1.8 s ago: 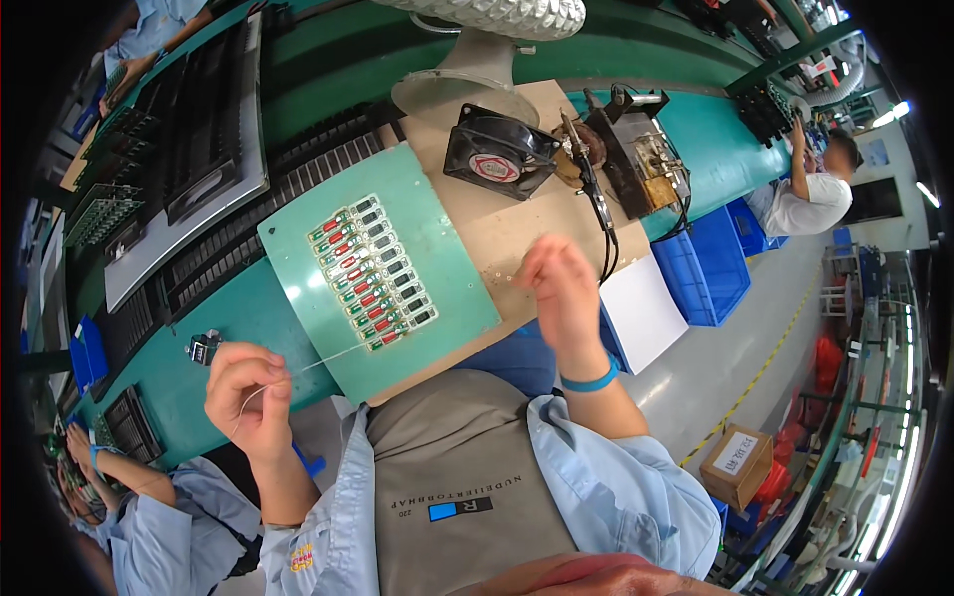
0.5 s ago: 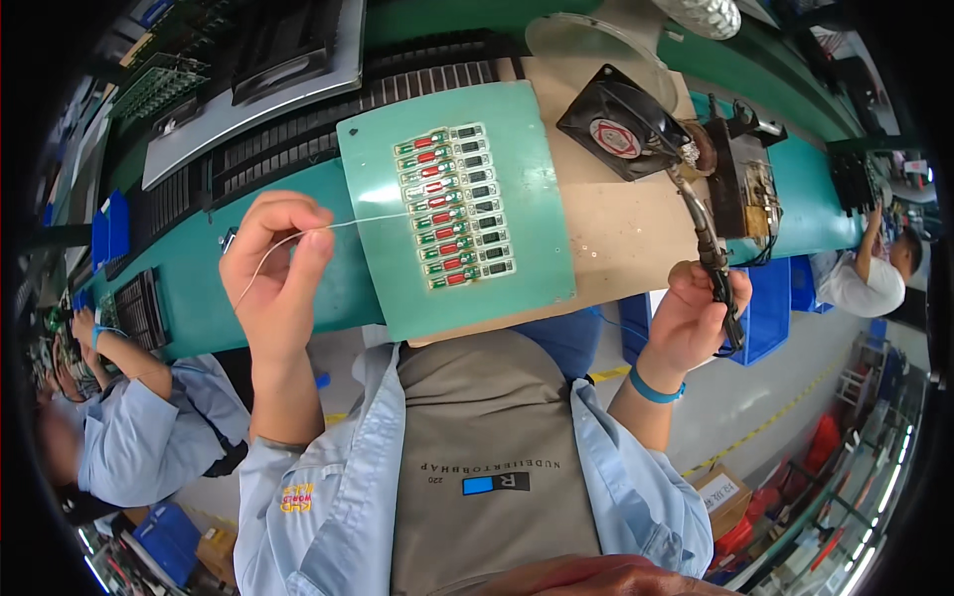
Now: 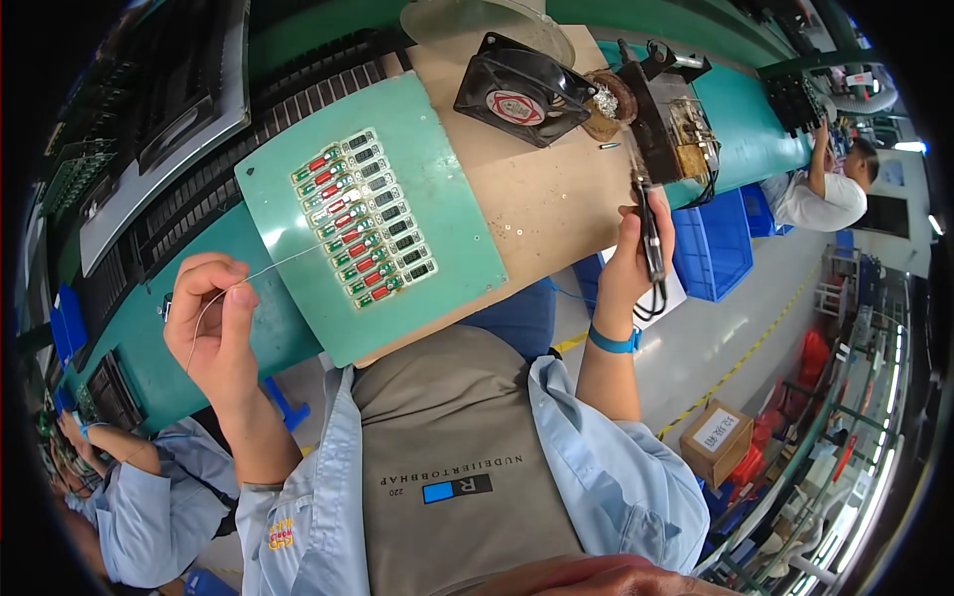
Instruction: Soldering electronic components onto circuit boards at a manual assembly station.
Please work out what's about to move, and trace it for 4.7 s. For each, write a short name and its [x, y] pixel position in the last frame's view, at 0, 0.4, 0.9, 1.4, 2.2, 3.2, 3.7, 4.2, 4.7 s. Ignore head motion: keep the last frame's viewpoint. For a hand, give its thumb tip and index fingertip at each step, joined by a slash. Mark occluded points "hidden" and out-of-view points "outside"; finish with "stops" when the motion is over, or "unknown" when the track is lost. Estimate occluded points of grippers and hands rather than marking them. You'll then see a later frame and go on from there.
black-handled soldering iron: [642, 197] [665, 208] [673, 220] [622, 192] [682, 223] [644, 243] [621, 213] [504, 198] [364, 195]
thin silver solder wire: [241, 283] [243, 290] [250, 292] [256, 289] [259, 290] [201, 284] [185, 277] [190, 208] [215, 189]
right hand: [625, 209]/[642, 187] [675, 243]/[677, 211] [662, 245]/[677, 214] [609, 217]/[617, 189] [696, 269]/[693, 228] [666, 284]/[672, 239] [676, 251]/[654, 205] [589, 279]/[584, 210] [416, 275]/[439, 216]

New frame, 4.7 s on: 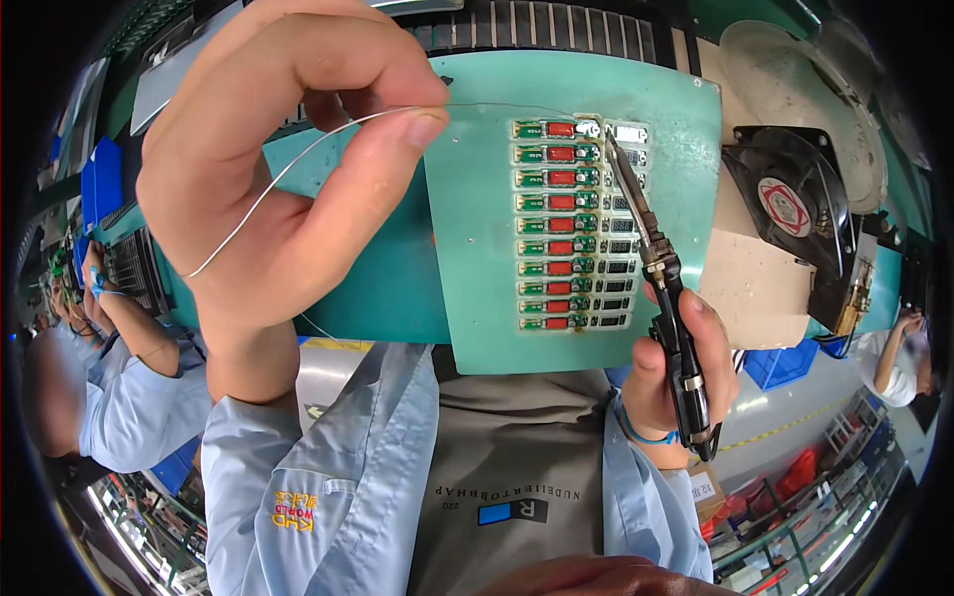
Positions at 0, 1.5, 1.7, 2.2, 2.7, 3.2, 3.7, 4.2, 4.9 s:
black-handled soldering iron: [663, 271] [652, 258] [654, 259] [656, 260] [677, 283] [659, 293] [655, 284] [659, 284] [664, 290]
thin silver solder wire: [410, 107] [424, 124] [423, 121] [438, 117] [416, 119] [433, 155] [440, 156] [447, 147] [445, 147]
left hand: [403, 126]/[416, 98] [412, 148]/[436, 107] [413, 146]/[437, 104] [418, 134]/[444, 98] [408, 143]/[427, 107] [421, 171]/[440, 139] [436, 171]/[453, 136] [449, 165]/[467, 129] [441, 160]/[462, 127]
right hand: [618, 341]/[677, 294] [618, 335]/[672, 286] [620, 337]/[673, 286] [620, 338]/[673, 286] [640, 370]/[701, 310] [630, 368]/[680, 319] [630, 352]/[676, 311] [633, 356]/[681, 309] [640, 377]/[694, 327]

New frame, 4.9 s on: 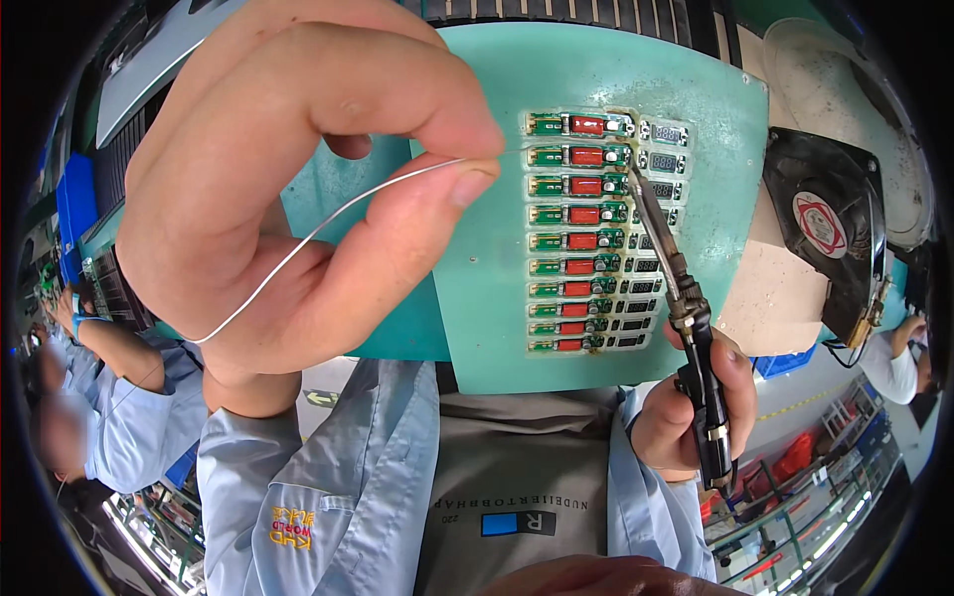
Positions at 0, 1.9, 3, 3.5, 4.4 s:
black-handled soldering iron: [690, 313] [675, 322] [676, 325] [679, 341] [674, 329]
thin silver solder wire: [440, 165] hidden [452, 183] [462, 206] [464, 199]
right hand: [658, 407]/[719, 356] [635, 405]/[690, 351] [635, 415]/[693, 358] [643, 435]/[698, 377] [631, 413]/[691, 356]

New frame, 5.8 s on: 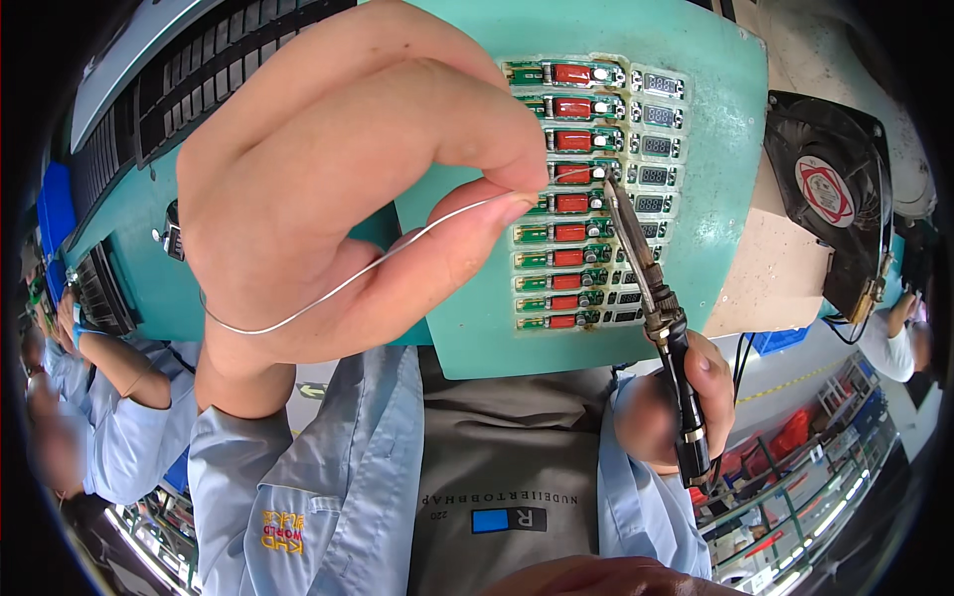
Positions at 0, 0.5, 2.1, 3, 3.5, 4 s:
black-handled soldering iron: [666, 323] [670, 326] [656, 335] [668, 354] [648, 349] [649, 352]
thin silver solder wire: [432, 225] [427, 220] [432, 262] [420, 254] [438, 270] [436, 291]
left hand: [487, 196]/[516, 175] [482, 191]/[506, 161] [505, 225]/[538, 203] [495, 235]/[520, 215] [518, 249]/[542, 228] [518, 247]/[543, 232]
right hand: [625, 410]/[690, 356] [631, 420]/[698, 365] [624, 409]/[676, 363] [627, 437]/[688, 387] [614, 423]/[670, 375] [614, 422]/[669, 378]

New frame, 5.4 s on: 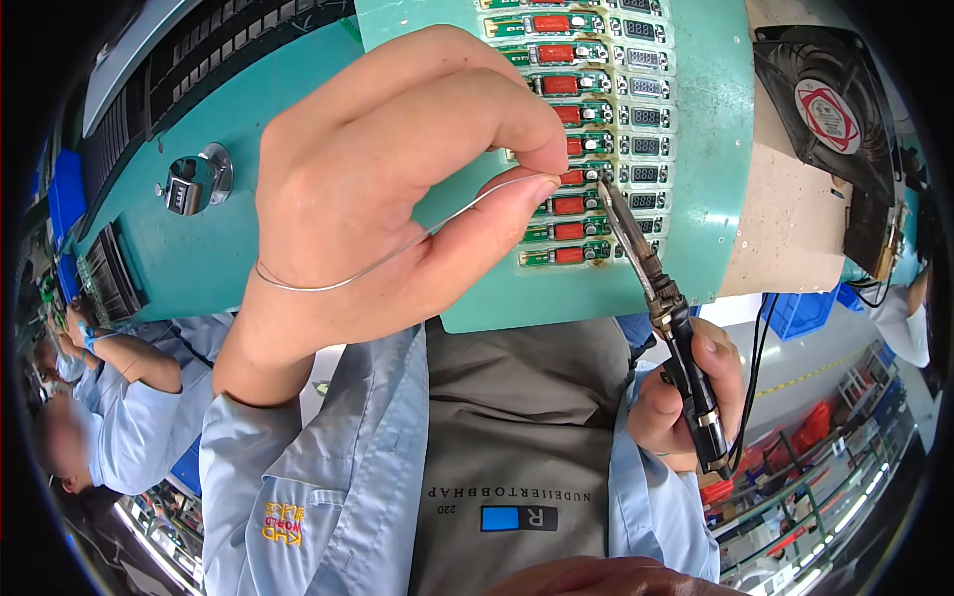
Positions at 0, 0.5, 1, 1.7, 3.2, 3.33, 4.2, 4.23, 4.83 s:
black-handled soldering iron: [669, 311] [669, 310] [687, 328] [666, 330] [672, 351] [665, 349] [658, 344] stops
thin silver solder wire: [425, 237] hidden hidden [437, 254] hidden hidden hidden hidden [453, 271]
right hand: [645, 389]/[696, 340] [640, 385]/[691, 341] [648, 406]/[707, 361] [643, 409]/[690, 359] [647, 429]/[696, 376] [642, 426]/[689, 376] [640, 423]/[682, 371] stops

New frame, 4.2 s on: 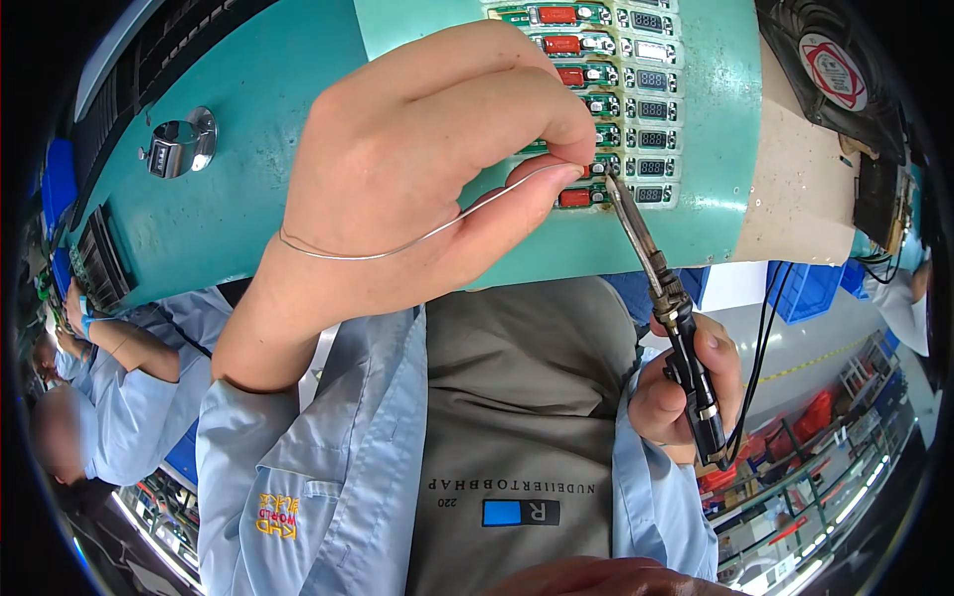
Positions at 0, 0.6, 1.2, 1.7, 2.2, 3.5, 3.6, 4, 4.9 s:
black-handled soldering iron: [672, 305] [672, 306] [681, 318] [674, 304] [676, 309] [725, 274] [733, 280] [733, 85] [785, 271]
thin silver solder wire: hidden [445, 213] [451, 220] [450, 218] [462, 219] [415, 231] [420, 233] [389, 244] [396, 300]
right hand: [656, 393]/[699, 336] [658, 393]/[700, 334] [660, 410]/[708, 348] [658, 391]/[700, 332] [662, 394]/[701, 338] [723, 338]/[749, 279] [727, 330]/[743, 281] [739, 160]/[724, 149] [787, 305]/[797, 260]

